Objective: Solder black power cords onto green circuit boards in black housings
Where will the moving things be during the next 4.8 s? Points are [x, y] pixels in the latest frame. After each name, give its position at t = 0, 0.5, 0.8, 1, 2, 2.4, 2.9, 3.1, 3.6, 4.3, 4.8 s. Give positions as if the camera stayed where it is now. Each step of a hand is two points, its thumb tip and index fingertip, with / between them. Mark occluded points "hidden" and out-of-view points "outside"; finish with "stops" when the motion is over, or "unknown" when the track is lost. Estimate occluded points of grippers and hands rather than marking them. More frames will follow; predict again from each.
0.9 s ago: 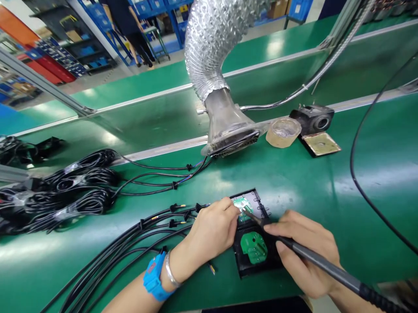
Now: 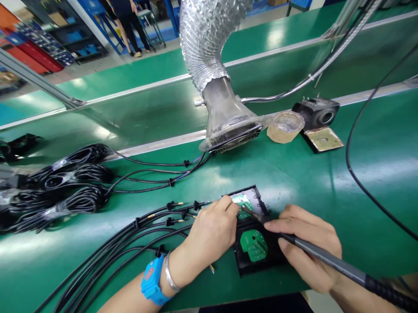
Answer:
soldering iron: [313, 250] [315, 253] [328, 255] [327, 255] [316, 252] [314, 250] [314, 250] [315, 254] [327, 253] [316, 257] [327, 258]
right hand: [285, 239]/[268, 230] [287, 239]/[269, 232] [300, 239]/[281, 231] [293, 238]/[281, 229] [281, 237]/[270, 231] [281, 236]/[269, 231] [280, 237]/[270, 231] [279, 239]/[269, 235] [290, 235]/[279, 231] [281, 240]/[270, 234] [287, 241]/[276, 238]

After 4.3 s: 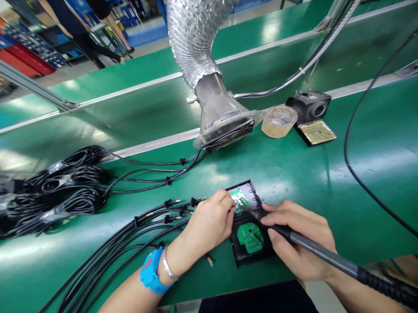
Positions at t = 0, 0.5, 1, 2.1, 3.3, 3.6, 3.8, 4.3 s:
soldering iron: [307, 244] [316, 245] [314, 243] [304, 242] [314, 244] [315, 243] [317, 243] [318, 232]
right hand: [275, 231]/[263, 225] [280, 231]/[269, 229] [279, 232]/[269, 226] [272, 228]/[262, 220] [281, 234]/[272, 228] [280, 233]/[272, 227] [282, 236]/[273, 228] [285, 227]/[275, 220]

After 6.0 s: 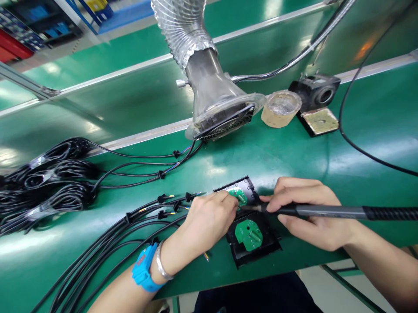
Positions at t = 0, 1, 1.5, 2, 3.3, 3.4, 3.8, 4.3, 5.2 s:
soldering iron: [313, 211] [312, 211] [324, 211] [331, 214] [271, 222] [272, 222] [308, 273] [298, 266] [296, 266]
black power cord: [124, 243] [123, 244] [123, 245] [122, 253] [99, 268] stops
black power cord: [206, 255] [206, 255] [206, 255] [206, 255] [206, 255] [110, 311] [130, 274] [126, 272] [123, 276]
black housing with green circuit board: [251, 236] [251, 236] [251, 236] [251, 236] [245, 257] [249, 268] stops
right hand: [282, 214]/[270, 212] [283, 213]/[268, 217] [289, 213]/[275, 218] [300, 202]/[290, 180] [258, 214]/[251, 208] [259, 214]/[252, 207] [272, 260]/[279, 254] [256, 251]/[266, 237] [254, 251]/[264, 233]

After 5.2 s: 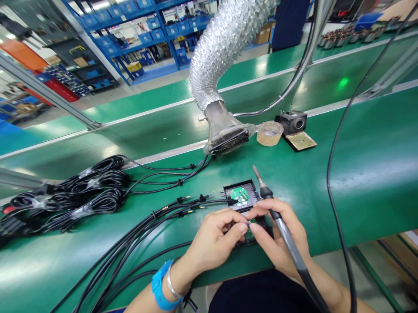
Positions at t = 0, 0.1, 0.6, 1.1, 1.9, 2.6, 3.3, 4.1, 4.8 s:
soldering iron: [282, 228] [282, 228] [279, 227] [268, 238] [288, 241] [294, 257] [292, 249] [316, 266] [303, 273]
black power cord: [150, 258] [150, 258] [151, 261] [146, 274] [142, 278] [140, 280] [150, 261] [157, 250] [158, 251]
left hand: [248, 226]/[249, 231] [247, 224]/[248, 229] [248, 224]/[243, 226] [235, 220]/[235, 221] [255, 234]/[248, 242] [268, 280]/[258, 278] [247, 250]/[255, 246] [243, 232]/[246, 233] [242, 232]/[244, 233]
right hand: [254, 226]/[259, 206] [255, 225]/[259, 206] [251, 224]/[258, 205] [243, 229]/[256, 215] [259, 238]/[262, 223] [269, 260]/[272, 248] [269, 240]/[270, 238] [302, 263]/[288, 252] [289, 261]/[273, 255]

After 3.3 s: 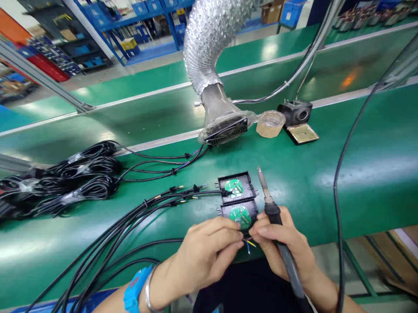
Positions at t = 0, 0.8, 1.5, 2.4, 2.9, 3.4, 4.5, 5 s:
soldering iron: [282, 243] [305, 262] [291, 267] [285, 264] [294, 272] [303, 254] [298, 257] [296, 256]
black power cord: [140, 248] [153, 234] stops
left hand: [237, 242]/[245, 239] [235, 224]/[238, 224] [233, 224]/[236, 224] [231, 226]/[235, 225] [231, 225]/[235, 224] [230, 225]/[234, 224] [230, 227]/[234, 226] [230, 228]/[233, 228]
right hand: [260, 233]/[261, 232] [291, 258]/[278, 247] [278, 254]/[263, 248] [273, 250]/[260, 244] [283, 258]/[269, 254] [287, 249]/[273, 243] [282, 254]/[268, 244] [280, 254]/[266, 246]

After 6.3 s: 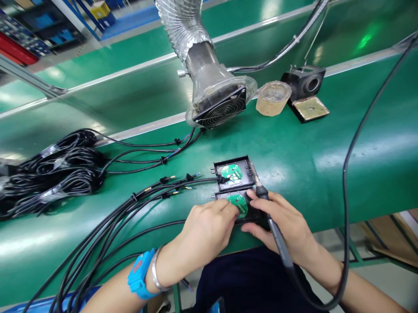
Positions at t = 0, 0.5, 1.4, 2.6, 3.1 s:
soldering iron: [274, 228] [325, 226] [303, 222] [308, 204] [306, 205]
right hand: [246, 224]/[250, 203] [302, 227]/[288, 200] [281, 218]/[270, 234] [285, 210]/[279, 224] [281, 210]/[271, 224]

